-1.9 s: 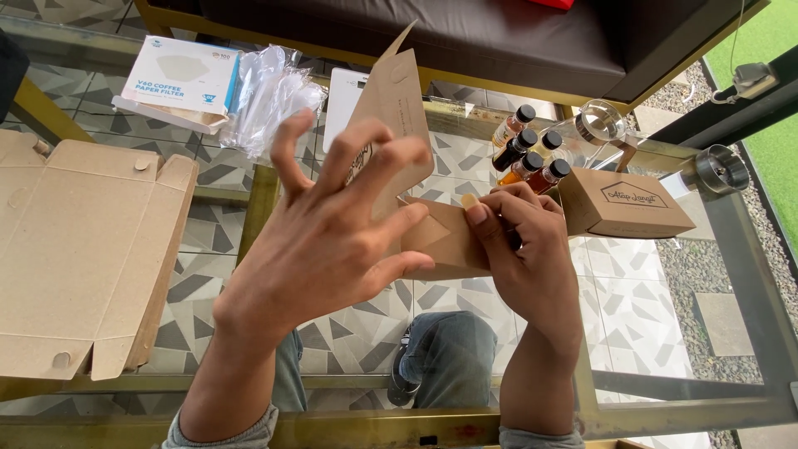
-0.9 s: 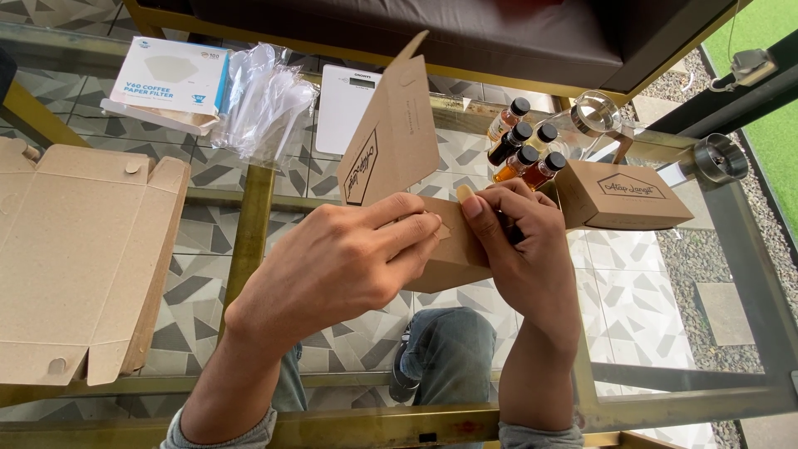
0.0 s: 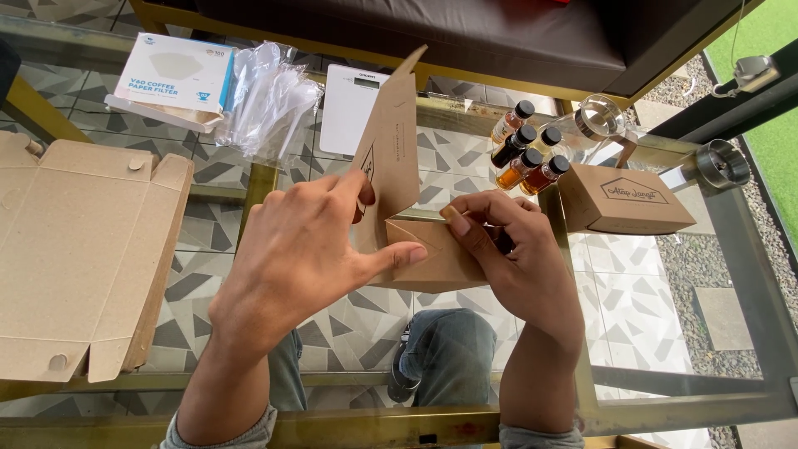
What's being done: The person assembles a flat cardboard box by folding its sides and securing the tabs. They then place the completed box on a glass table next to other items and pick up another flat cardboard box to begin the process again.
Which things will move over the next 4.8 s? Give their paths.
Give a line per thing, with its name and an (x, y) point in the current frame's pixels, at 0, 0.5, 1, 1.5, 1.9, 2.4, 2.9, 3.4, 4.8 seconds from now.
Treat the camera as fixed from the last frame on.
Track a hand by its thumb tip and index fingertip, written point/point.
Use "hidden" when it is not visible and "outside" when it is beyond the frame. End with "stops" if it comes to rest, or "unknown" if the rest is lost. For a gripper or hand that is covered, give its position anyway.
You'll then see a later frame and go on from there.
brown cardboard box with printed logo: (405, 206) (401, 207) (398, 215) (394, 208) (410, 208) (400, 172) (305, 163) (351, 202) (332, 264)
left hand: (424, 255)/(353, 220) (418, 256)/(376, 198) (417, 256)/(369, 219) (419, 211)/(369, 101) (329, 121)/(299, 53) (355, 133)/(336, 83) (373, 219)/(391, 148) (424, 232)/(432, 170) (419, 254)/(422, 261)
right hand: (454, 219)/(445, 222) (451, 220)/(436, 208) (432, 242)/(420, 233) (428, 271)/(416, 238) (464, 272)/(454, 247) (473, 267)/(456, 240) (506, 206)/(518, 155) (459, 197)/(465, 192) (436, 278)/(423, 266)

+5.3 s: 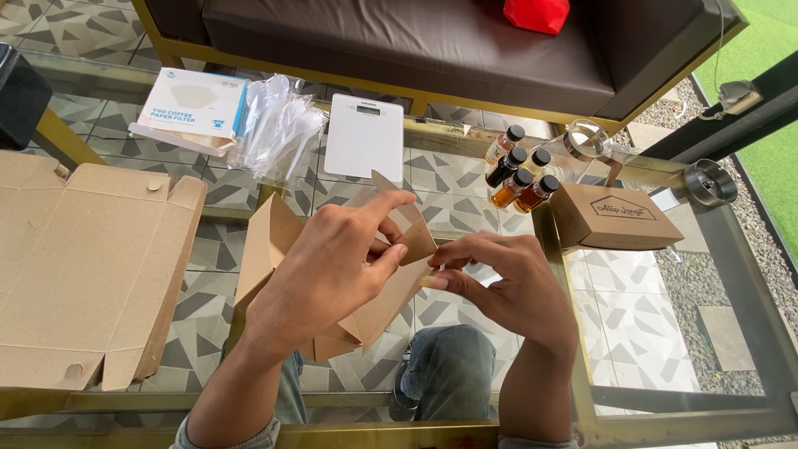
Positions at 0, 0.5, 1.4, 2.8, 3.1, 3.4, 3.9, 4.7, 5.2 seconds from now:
brown cardboard box with printed logo: (334, 268) (331, 266) (324, 301) (313, 295) (312, 295) (313, 292) (309, 299) (277, 342) (267, 354)
left hand: (404, 253)/(418, 200) (408, 264)/(404, 275) (419, 355)/(423, 343) (384, 368)/(401, 360) (385, 370)/(399, 364) (382, 372)/(395, 370) (379, 376)/(395, 369) (390, 390)/(398, 376) (385, 393)/(393, 382)
right hand: (430, 284)/(436, 265) (426, 308)/(429, 291) (427, 379)/(436, 353) (409, 381)/(432, 349) (405, 379)/(431, 346) (402, 379)/(429, 348) (401, 385)/(427, 360) (416, 387)/(417, 368) (422, 388)/(429, 358)

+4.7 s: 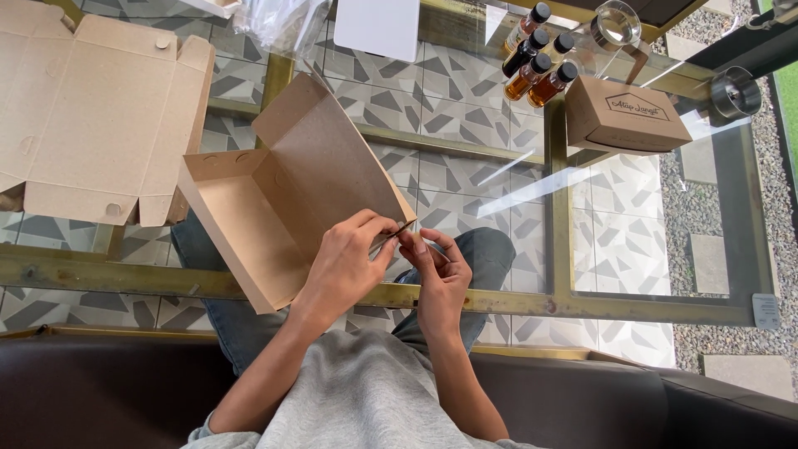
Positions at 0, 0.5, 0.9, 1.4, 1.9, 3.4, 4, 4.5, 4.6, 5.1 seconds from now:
brown cardboard box with printed logo: (293, 193) (285, 200) (291, 204) (295, 203) (297, 206) (346, 175) (363, 177) (359, 170) (361, 171) (354, 173)
left hand: (394, 242)/(401, 232) (389, 239)/(396, 232) (389, 247)/(400, 242) (396, 254)/(405, 258) (395, 249)/(400, 252) (375, 269)/(375, 270) (365, 255)/(365, 257) (374, 254)/(375, 254) (375, 257)/(375, 255) (369, 261)/(375, 251)
right hand: (416, 241)/(418, 228) (421, 242)/(429, 219) (413, 245)/(413, 223) (413, 247)/(414, 230) (418, 244)/(412, 233) (406, 268)/(398, 254) (407, 260)/(404, 255) (402, 261)/(398, 278) (399, 263)/(397, 277) (388, 271)/(382, 275)

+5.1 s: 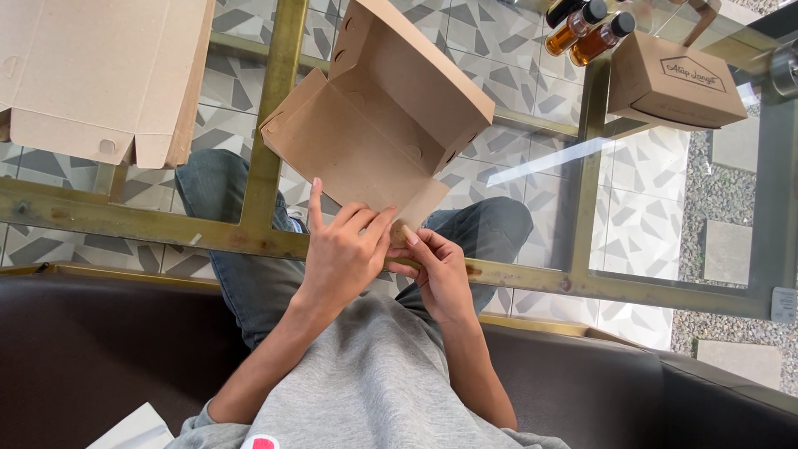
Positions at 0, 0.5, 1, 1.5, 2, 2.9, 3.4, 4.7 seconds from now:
left hand: (387, 222)/(394, 211) (377, 236)/(401, 219) (379, 236)/(398, 229) (378, 233)/(388, 217) (382, 242)/(389, 218) (388, 243)/(396, 223) (386, 245)/(397, 227) (389, 251)/(384, 216)
right hand: (405, 234)/(398, 237) (404, 238)/(396, 242) (397, 239)/(392, 245) (396, 238)/(392, 241) (402, 238)/(395, 243) (399, 238)/(393, 240) (396, 238)/(392, 240) (389, 243)/(388, 238)

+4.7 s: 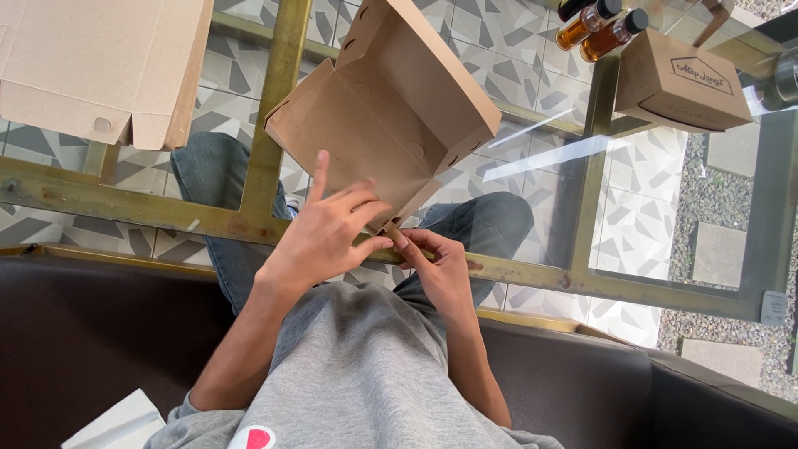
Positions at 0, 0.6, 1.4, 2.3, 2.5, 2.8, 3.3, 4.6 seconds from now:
brown cardboard box with printed logo: (380, 115) (410, 122) (442, 140) (448, 138) (448, 137) (447, 137) (446, 138) (433, 138)
left hand: (393, 247)/(388, 212) (374, 227)/(382, 226) (378, 230)/(378, 231) (383, 226)/(379, 225) (384, 223)/(379, 223) (381, 226)/(380, 226) (380, 238)/(378, 189) (396, 226)/(345, 147)
right hand: (393, 238)/(391, 233) (415, 234)/(406, 230) (400, 243)/(393, 241) (404, 232)/(397, 230) (400, 227)/(399, 224) (399, 226)/(397, 223) (389, 227)/(392, 225) (478, 219)/(490, 201)

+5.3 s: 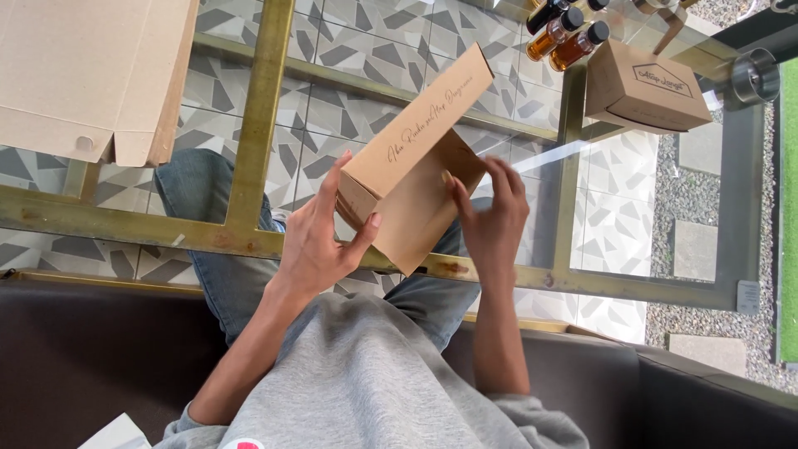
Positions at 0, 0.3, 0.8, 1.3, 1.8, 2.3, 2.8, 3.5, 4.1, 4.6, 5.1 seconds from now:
brown cardboard box with printed logo: (415, 162) (429, 179) (409, 166) (402, 163) (398, 146) (402, 151) (398, 184) (391, 185) (384, 192) (386, 205) (388, 215)
left hand: (376, 219)/(345, 153) (392, 244)/(369, 176) (375, 224)/(349, 167) (355, 198)/(326, 146) (317, 125)/(325, 101) (319, 151)/(332, 105) (303, 166)/(330, 125) (295, 177)/(314, 155) (325, 217)/(331, 197) (331, 241)/(311, 181) (323, 247)/(352, 206)
right hand: (451, 178)/(479, 159) (463, 150)/(470, 160) (463, 151)/(456, 162) (470, 180)/(464, 176) (459, 148)/(491, 123) (474, 156)/(477, 128) (477, 178)/(482, 143) (482, 217)/(468, 182) (467, 228)/(465, 200) (453, 248)/(467, 215) (447, 255)/(440, 218)

